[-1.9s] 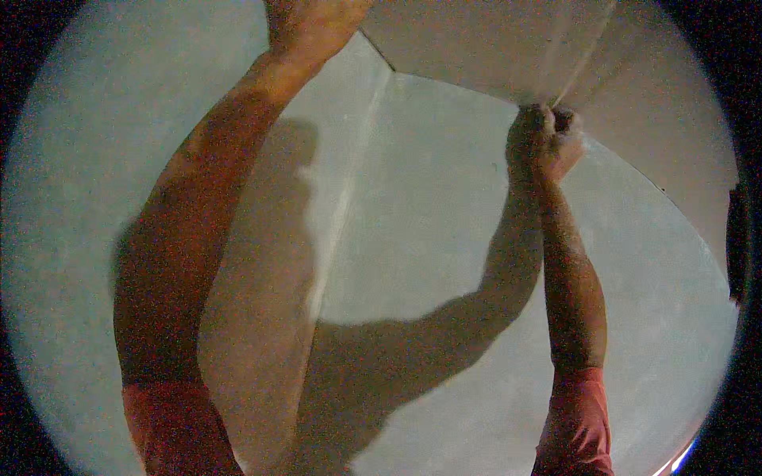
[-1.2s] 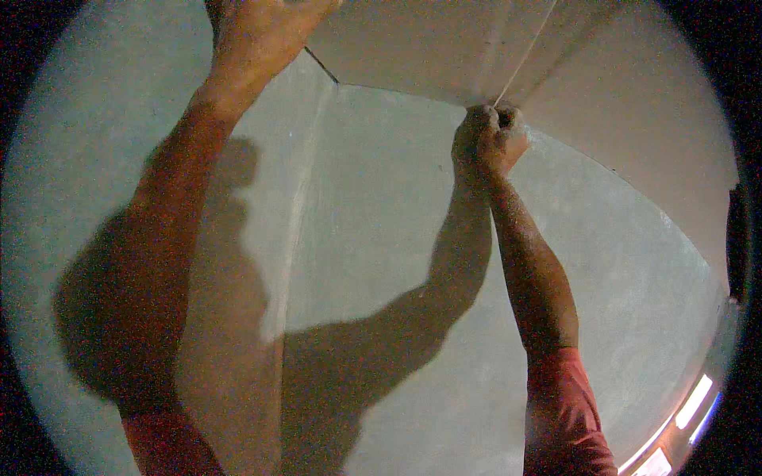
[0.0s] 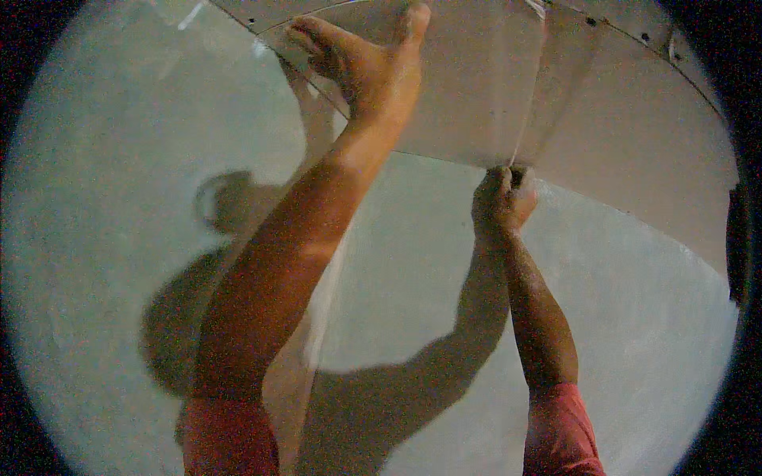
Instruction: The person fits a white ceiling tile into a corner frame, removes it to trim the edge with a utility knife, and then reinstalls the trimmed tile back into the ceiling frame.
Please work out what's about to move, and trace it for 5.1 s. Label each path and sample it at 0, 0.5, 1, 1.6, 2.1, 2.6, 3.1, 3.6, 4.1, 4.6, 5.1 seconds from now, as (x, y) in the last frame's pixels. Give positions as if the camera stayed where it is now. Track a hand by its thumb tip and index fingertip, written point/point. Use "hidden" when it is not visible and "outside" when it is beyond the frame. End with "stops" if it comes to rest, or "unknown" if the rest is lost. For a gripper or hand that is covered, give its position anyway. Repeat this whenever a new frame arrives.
white ceiling tile: (438, 74) (428, 104) (462, 134) (494, 105) (471, 105) (428, 112) (422, 111) (410, 106) (412, 96) (413, 98) (390, 104)
left hand: (417, 20)/(298, 23) (391, 105)/(366, 44) (408, 106)/(434, 68) (477, 121)/(413, 83) (451, 110)/(370, 96) (406, 99)/(332, 95) (403, 91)/(335, 91) (392, 86)/(333, 85) (385, 89)/(326, 67) (373, 90)/(321, 62) (326, 92)/(318, 62)
right hand: (503, 166)/(506, 171) (487, 170)/(492, 171) (505, 169)/(513, 174) (528, 178)/(533, 178) (510, 169)/(512, 166) (476, 157)/(484, 150) (482, 154)/(484, 159) (473, 155)/(475, 160) (468, 145)/(471, 150) (472, 148)/(475, 153) (461, 145)/(462, 150)

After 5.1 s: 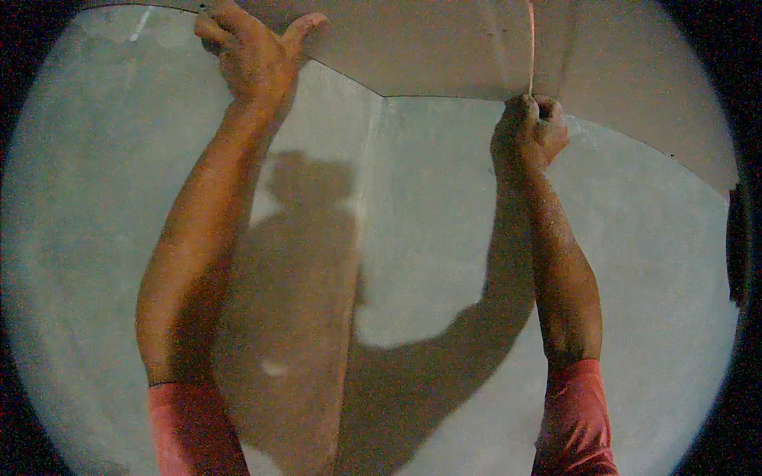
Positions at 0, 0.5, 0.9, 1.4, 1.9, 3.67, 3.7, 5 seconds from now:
white ceiling tile: (405, 36) (426, 16) (496, 6) (622, 74) (588, 60) (549, 54) (550, 55) (568, 49)
left hand: (291, 38)/outside outside outside (543, 47)/(536, 1) (528, 48)/(520, 5) (536, 60)/(487, 22) (535, 60)/(487, 21) (549, 39)/(484, 19)
right hand: (528, 98)/(529, 107) (523, 77)/(531, 83) (569, 94)/(572, 98) (678, 99)/(687, 93) (649, 52)/(649, 44) (621, 43)/(626, 35) stops

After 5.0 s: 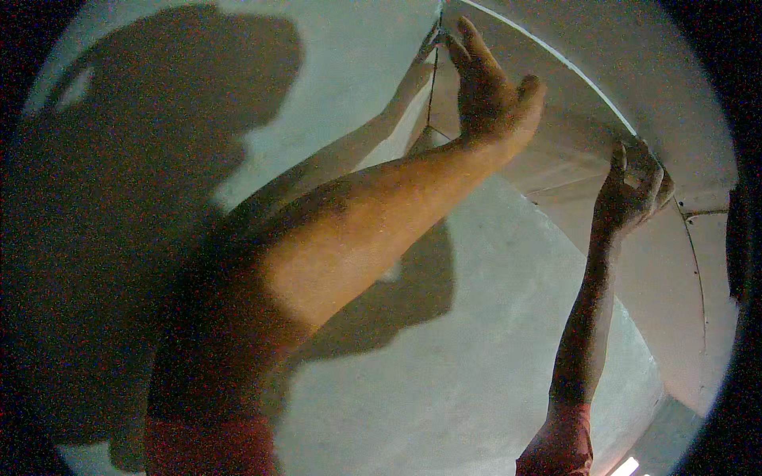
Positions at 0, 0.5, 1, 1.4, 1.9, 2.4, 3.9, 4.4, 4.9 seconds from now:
white ceiling tile: (548, 113) (532, 109) (533, 110) (531, 113) (530, 134) (511, 356) (475, 470) outside outside
left hand: (530, 89)/(458, 25) (484, 72)/outside (509, 99)/(457, 31) (519, 89)/(441, 33) (501, 74)/(408, 12) (466, 237)/(449, 248) (487, 461)/(481, 460) outside outside
right hand: (618, 143)/(637, 140) (619, 142)/(637, 142) (613, 145)/(637, 139) (611, 145)/(637, 136) (612, 150)/(626, 130) (623, 320)/(625, 301) outside outside outside

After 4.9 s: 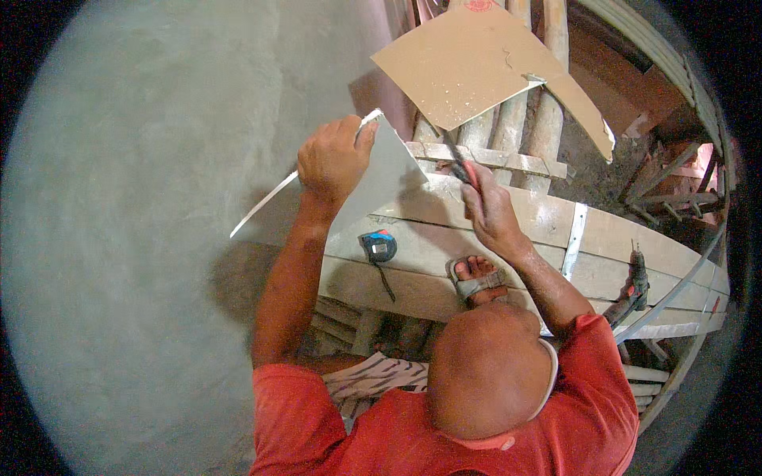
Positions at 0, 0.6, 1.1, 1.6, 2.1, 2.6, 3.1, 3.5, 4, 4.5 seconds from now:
white ceiling tile: (345, 196) (335, 208) (341, 211) (343, 207) (356, 197) (347, 200) stops
red utility knife: (462, 167) (413, 157) (408, 152) (408, 154) (455, 197) (410, 144) (406, 146) (408, 148) (415, 160) (407, 147)
left hand: (368, 129)/(352, 127) (380, 134)/(364, 142) (382, 131)/(363, 141) (379, 131)/(361, 141) (371, 129)/(355, 138) (381, 126)/(362, 137) (379, 127)/(361, 139) (382, 128)/(363, 142) (381, 129)/(361, 137) (386, 138)/(367, 148)
right hand: (468, 185)/(464, 163) (423, 175)/(420, 152) (424, 175)/(420, 151) (421, 174)/(419, 159) (456, 207)/(455, 194) (418, 166)/(420, 147) (414, 167)/(418, 148) (415, 167)/(420, 148) (430, 186)/(432, 162) (413, 165)/(420, 148)

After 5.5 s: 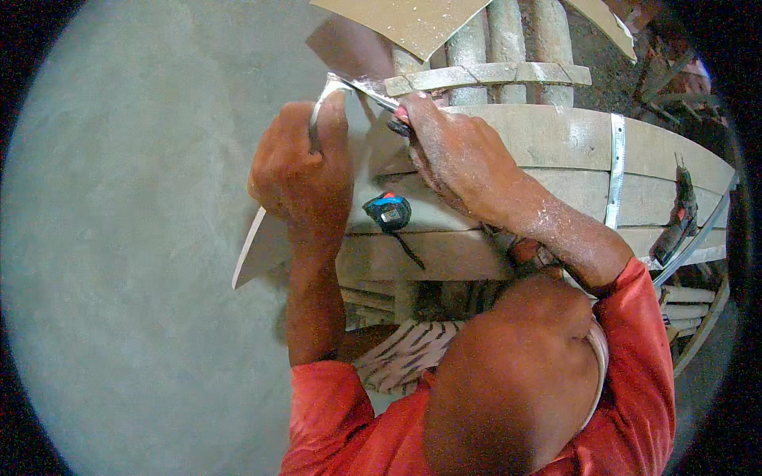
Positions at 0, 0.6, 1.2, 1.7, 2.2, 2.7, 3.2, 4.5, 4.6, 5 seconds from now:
white ceiling tile: (321, 196) (325, 207) (332, 189) (328, 206) (333, 220) (321, 224) (325, 217) (319, 220) (317, 218) (313, 230)
red utility knife: (398, 113) (432, 115) (466, 158) (401, 125) (467, 176) (405, 134) (405, 135) (415, 141) (411, 136) (394, 143)
left hand: (336, 101)/(322, 129) (330, 107)/(311, 129) (344, 109)/(324, 135) (345, 117)/(328, 143) (342, 118)/(322, 140) (336, 131)/(318, 152) (336, 125)/(319, 148) (327, 134)/(310, 154) (324, 134)/(307, 155) (314, 140)/(299, 157)
right hand: (416, 144)/(411, 115) (448, 135)/(444, 114) (471, 160)/(467, 142) (419, 155)/(418, 125) (467, 162)/(467, 147) (435, 161)/(431, 140) (415, 153)/(413, 131) (424, 155)/(424, 137) (423, 153)/(421, 133) (415, 165)/(413, 147)

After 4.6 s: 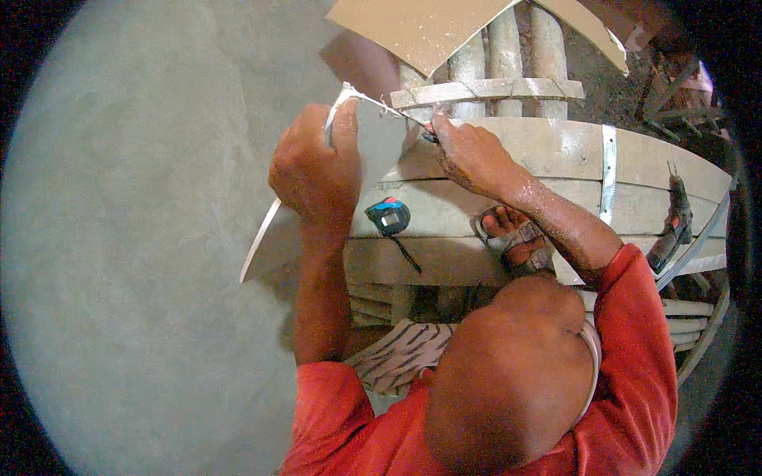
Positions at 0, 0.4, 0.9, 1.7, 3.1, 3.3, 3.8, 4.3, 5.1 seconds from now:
white ceiling tile: (333, 193) (327, 206) (339, 222) (319, 157) (300, 194) (298, 194) (299, 184) (290, 175) (296, 180)
red utility knife: (427, 129) (410, 134) (449, 175) (420, 106) (366, 123) (385, 111) (433, 72) (361, 101) (475, 43)
left hand: (350, 109)/(329, 130) (339, 115)/(321, 132) (355, 135)/(335, 152) (337, 77)/(321, 93) (334, 139)/(315, 143) (334, 138)/(317, 143) (325, 132)/(308, 138) (322, 118)/(302, 106) (323, 123)/(305, 122)
right hand: (438, 145)/(437, 127) (429, 157)/(429, 139) (449, 176)/(450, 163) (430, 126)/(432, 108) (383, 147)/(399, 126) (392, 142)/(411, 117) (460, 90)/(472, 71) (376, 120)/(387, 101) (470, 57)/(478, 44)

